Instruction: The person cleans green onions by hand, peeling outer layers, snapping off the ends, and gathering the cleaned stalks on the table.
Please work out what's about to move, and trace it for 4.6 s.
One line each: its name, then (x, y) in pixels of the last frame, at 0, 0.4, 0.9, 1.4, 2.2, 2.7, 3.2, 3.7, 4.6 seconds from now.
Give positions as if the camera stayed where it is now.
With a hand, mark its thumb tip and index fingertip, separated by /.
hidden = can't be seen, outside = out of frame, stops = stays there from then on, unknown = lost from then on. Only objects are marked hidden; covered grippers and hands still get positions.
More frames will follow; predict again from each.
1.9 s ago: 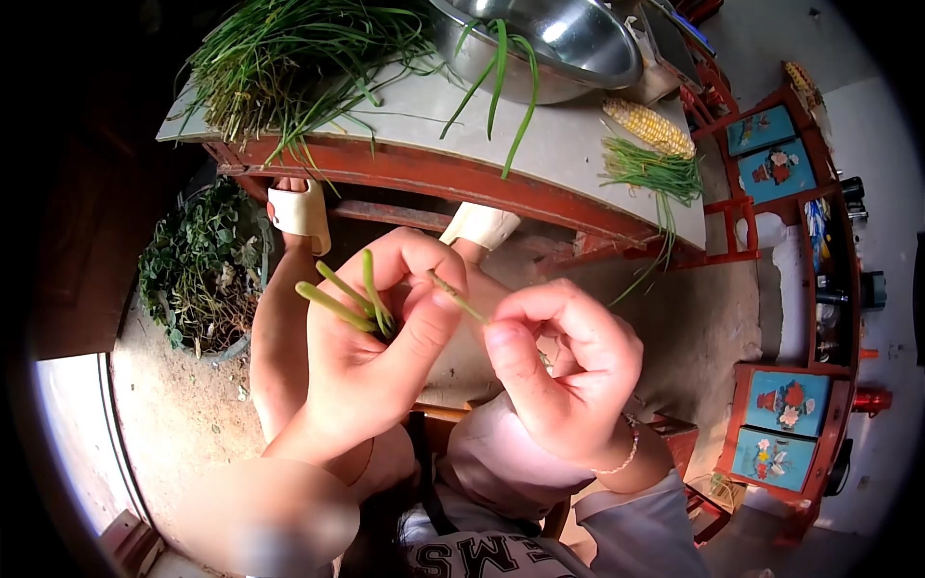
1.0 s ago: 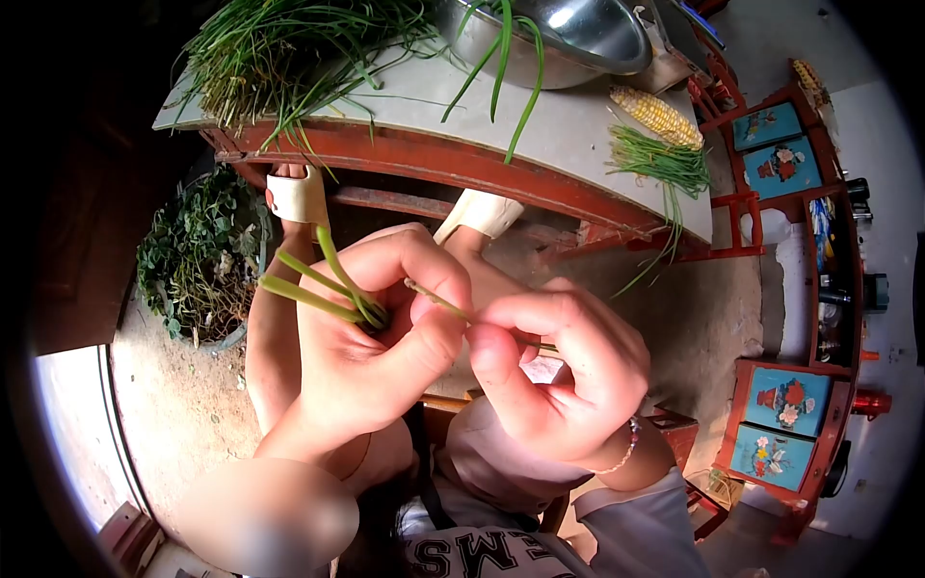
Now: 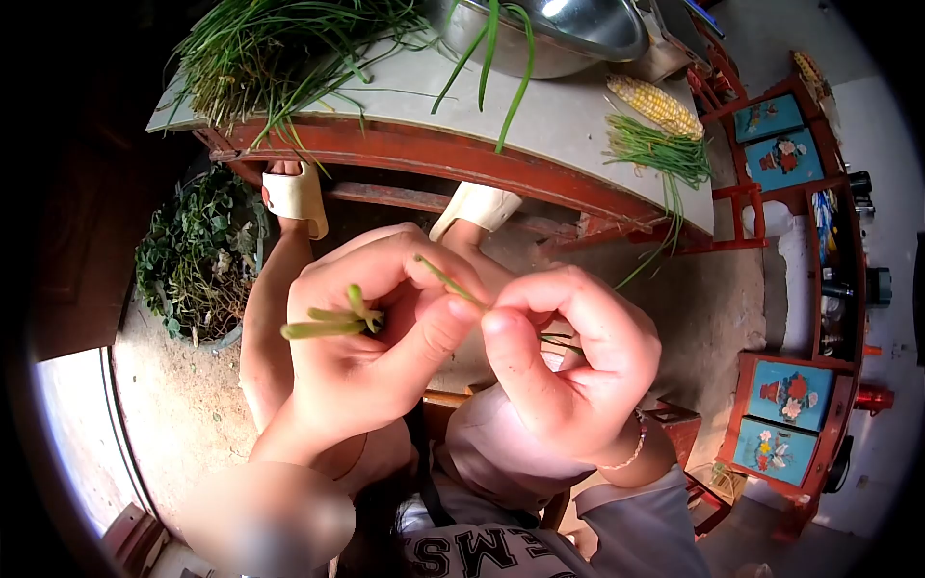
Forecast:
small bunch of green onions: (354, 321) (377, 299) (379, 292) (310, 249) (299, 253) (346, 303) (355, 299) (369, 309) (300, 273)
thin green onion stalk: (470, 299) (473, 297) (472, 299) (474, 302) (495, 287) (483, 298) (477, 295) (485, 311) (491, 301)
left hand: (476, 302)/(461, 300) (487, 305)/(465, 309) (473, 299)/(464, 296) (402, 234)/(394, 244) (377, 212)/(384, 193) (487, 312)/(470, 301) (484, 315)/(474, 301) (496, 319)/(481, 317) (403, 263)/(394, 272)
right hand: (497, 316)/(505, 317) (500, 319)/(511, 325) (498, 314)/(509, 319) (500, 319)/(512, 321) (511, 311)/(528, 300) (503, 314)/(523, 303) (504, 322)/(508, 328) (505, 326)/(503, 338) (526, 308)/(516, 320)

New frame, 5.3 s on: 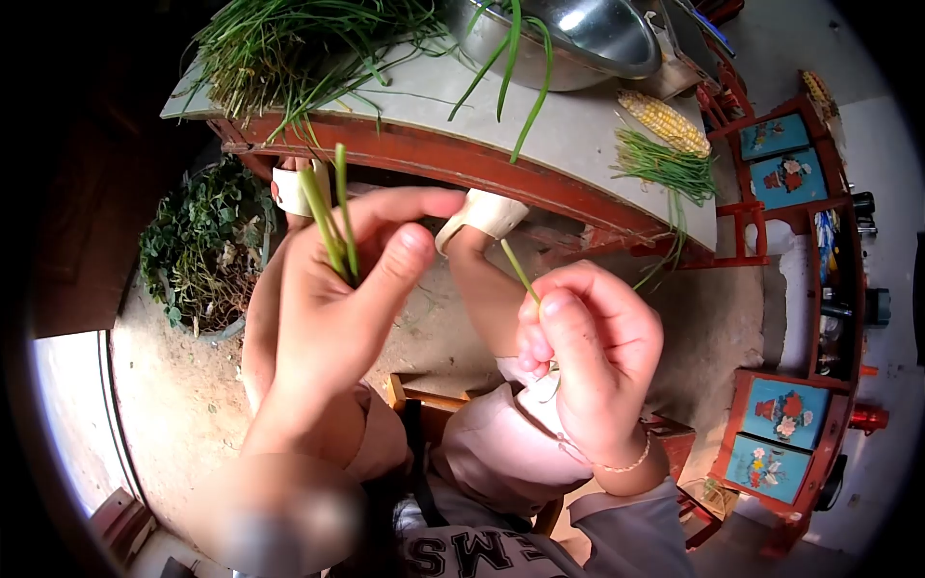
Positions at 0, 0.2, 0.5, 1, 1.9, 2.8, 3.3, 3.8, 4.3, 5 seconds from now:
small bunch of green onions: (341, 249) (406, 286) (426, 268) (389, 259) (456, 297) (463, 310) (461, 313) (455, 317) stops
thin green onion stalk: (526, 283) (500, 263) (460, 262) (431, 255) (484, 261) (485, 286) hidden hidden hidden hidden
left hand: (426, 223)/(447, 203) (478, 289)/(519, 231) (464, 261)/(513, 203) (412, 240)/(480, 184) (482, 275)/(502, 356) (493, 320)/(526, 356) (476, 356)/(522, 331) (491, 328)/(515, 369) (492, 338)/(512, 370) (500, 353)/(506, 368)
right hand: (542, 303)/(524, 301) (533, 293)/(512, 286) (481, 283)/(480, 289) (464, 299)/(464, 289) (510, 220)/(484, 200) (500, 246)/(475, 265) (474, 267)/(452, 279) (455, 270)/(447, 282) (457, 277)/(455, 287) (459, 265)/(452, 272)

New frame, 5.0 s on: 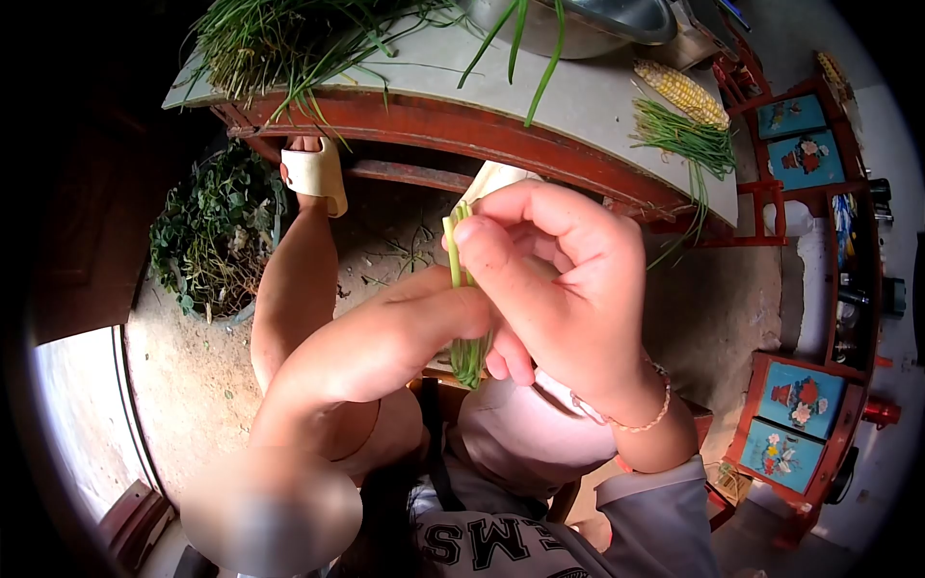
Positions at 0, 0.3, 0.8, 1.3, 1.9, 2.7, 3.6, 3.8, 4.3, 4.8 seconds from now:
small bunch of green onions: (464, 286) (460, 284) (458, 280) (478, 280) (479, 266) (362, 230) (331, 226) (332, 228) (338, 219) (292, 235)
left hand: (517, 325)/(524, 343) (520, 331)/(524, 343) (501, 318)/(489, 304) (476, 271)/(467, 179) (515, 305)/(462, 122) (250, 153)/(309, 69) (244, 150)/(310, 54) (221, 153)/(236, 75) (195, 164)/(198, 104) (166, 154)/(148, 126)
right hand: (470, 227)/(463, 236) (470, 240)/(467, 248) (455, 241)/(453, 248) (478, 236)/(465, 236) (484, 232)/(477, 225) (500, 261)/(458, 244) (451, 246)/(447, 254) (482, 222)/(433, 263) (485, 245)/(431, 262) (431, 318)/(427, 295)

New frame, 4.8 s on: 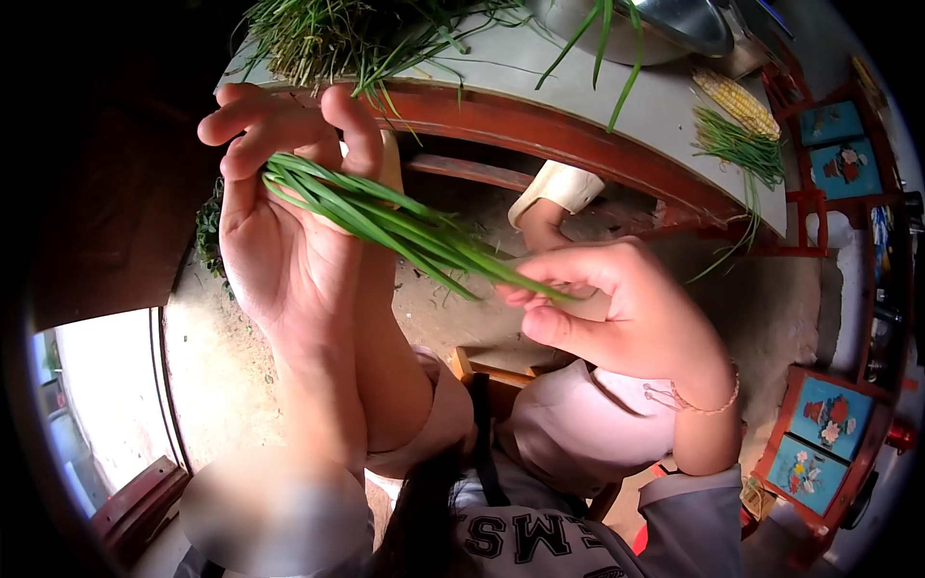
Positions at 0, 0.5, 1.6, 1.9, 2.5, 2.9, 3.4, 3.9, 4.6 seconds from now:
small bunch of green onions: (393, 224) (387, 224) (408, 182) (411, 184) (377, 240) (340, 324) (345, 341) (348, 357) (459, 310)
left hand: (247, 129)/(228, 97) (253, 136)/(239, 95) (269, 155)/(263, 125) (272, 154)/(267, 122) (255, 140)/(239, 150) (203, 159)/(191, 174) (185, 178)/(182, 194) (176, 199)/(177, 207) (354, 130)/(366, 172)
right hand: (527, 314)/(517, 291) (567, 249)/(563, 219) (560, 207)/(470, 322) (589, 195)/(485, 306) (517, 285)/(503, 313) (529, 275)/(519, 256) (555, 253)/(524, 249) (502, 339)/(442, 343) (593, 249)/(589, 198)

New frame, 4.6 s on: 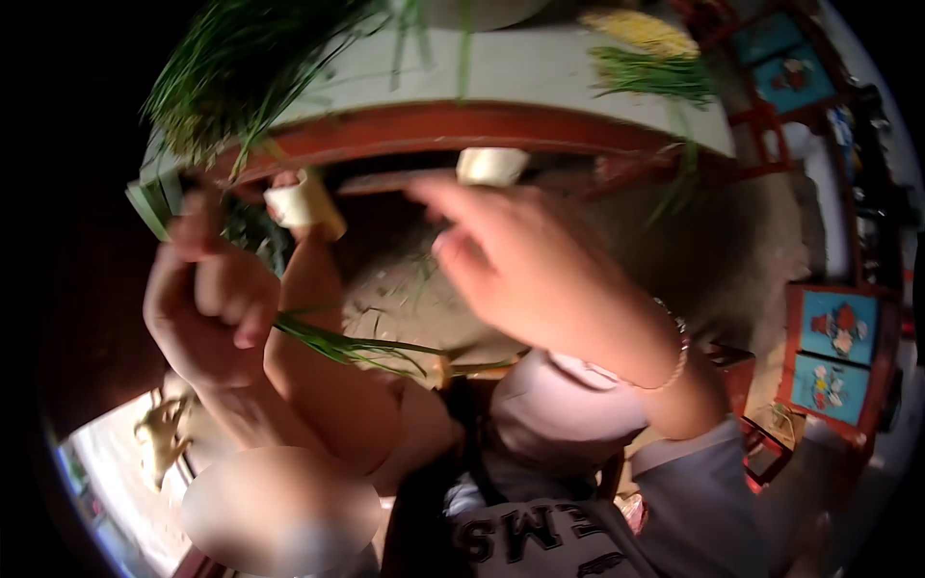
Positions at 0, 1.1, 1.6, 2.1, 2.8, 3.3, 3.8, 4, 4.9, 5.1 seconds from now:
small bunch of green onions: (311, 337) (445, 212) (409, 205) (261, 245) (233, 282) (233, 278) (276, 280) (275, 281) (278, 295) (284, 302)
green onion stalk: hidden hidden hidden (701, 3) (334, 267) (346, 256) (367, 228) (371, 229) (383, 222) (380, 236)
green onion stalk with brown root end: hidden hidden hidden outside (358, 229) (443, 261) (520, 194) (522, 226) (476, 198) (474, 198)
left hand: (186, 220)/(196, 251) (413, 147)/(468, 163) (384, 144)/(451, 171) (275, 194)/(302, 245) (323, 258)/(320, 232) (323, 268)/(324, 237) (375, 259)/(352, 246) (380, 259)/(365, 239) (377, 267)/(372, 251) (380, 270)/(371, 260)
right hand: (448, 235)/(432, 185) (642, 61)/(636, 45) (668, 18)/(667, 6) outside (353, 275)/(352, 258) (366, 290)/(373, 275) (420, 200)/(422, 180) (399, 231)/(408, 197) (370, 250)/(377, 230) (379, 243)/(386, 222)

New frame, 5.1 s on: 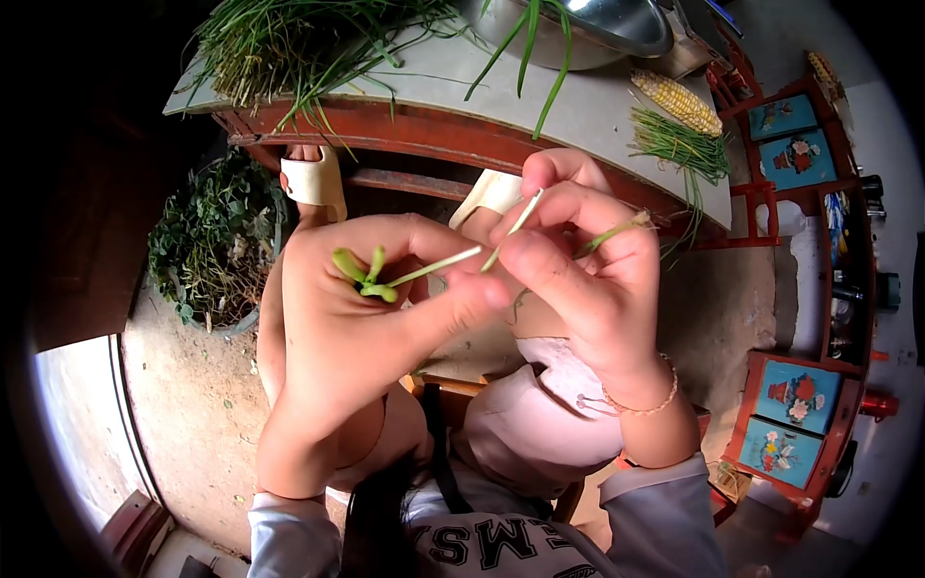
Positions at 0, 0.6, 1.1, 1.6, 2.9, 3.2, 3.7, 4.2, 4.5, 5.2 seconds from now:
small bunch of green onions: (373, 283) (358, 288) (382, 298) (395, 287) (314, 235) (319, 232) (381, 250) (395, 229) (446, 280) (474, 318)
green onion stalk: (502, 246) (508, 247) (505, 247) (505, 251) (408, 185) (406, 203) (435, 203) (404, 187) (475, 241) hidden
green onion stalk with brown root end: (601, 240) (591, 252) (583, 266) (575, 275) (579, 235) (550, 267) (500, 288) (547, 245) (582, 213) (608, 252)
left hand: (494, 276)/(481, 264) (482, 277)/(471, 280) (478, 279)/(466, 282) (475, 277)/(466, 300) (383, 181)/(416, 200) (386, 192)/(415, 179) (470, 208)/(485, 190) (416, 166)/(522, 189) (478, 226)/(533, 362) (538, 312)/(538, 413)
right hand: (503, 253)/(510, 235) (499, 262)/(505, 244) (495, 252)/(498, 236) (496, 253)/(491, 249) (505, 220)/(537, 247) (459, 272)/(472, 262) (446, 282)/(454, 261) (509, 242)/(520, 250) (495, 224)/(474, 234) (500, 259)/(483, 259)

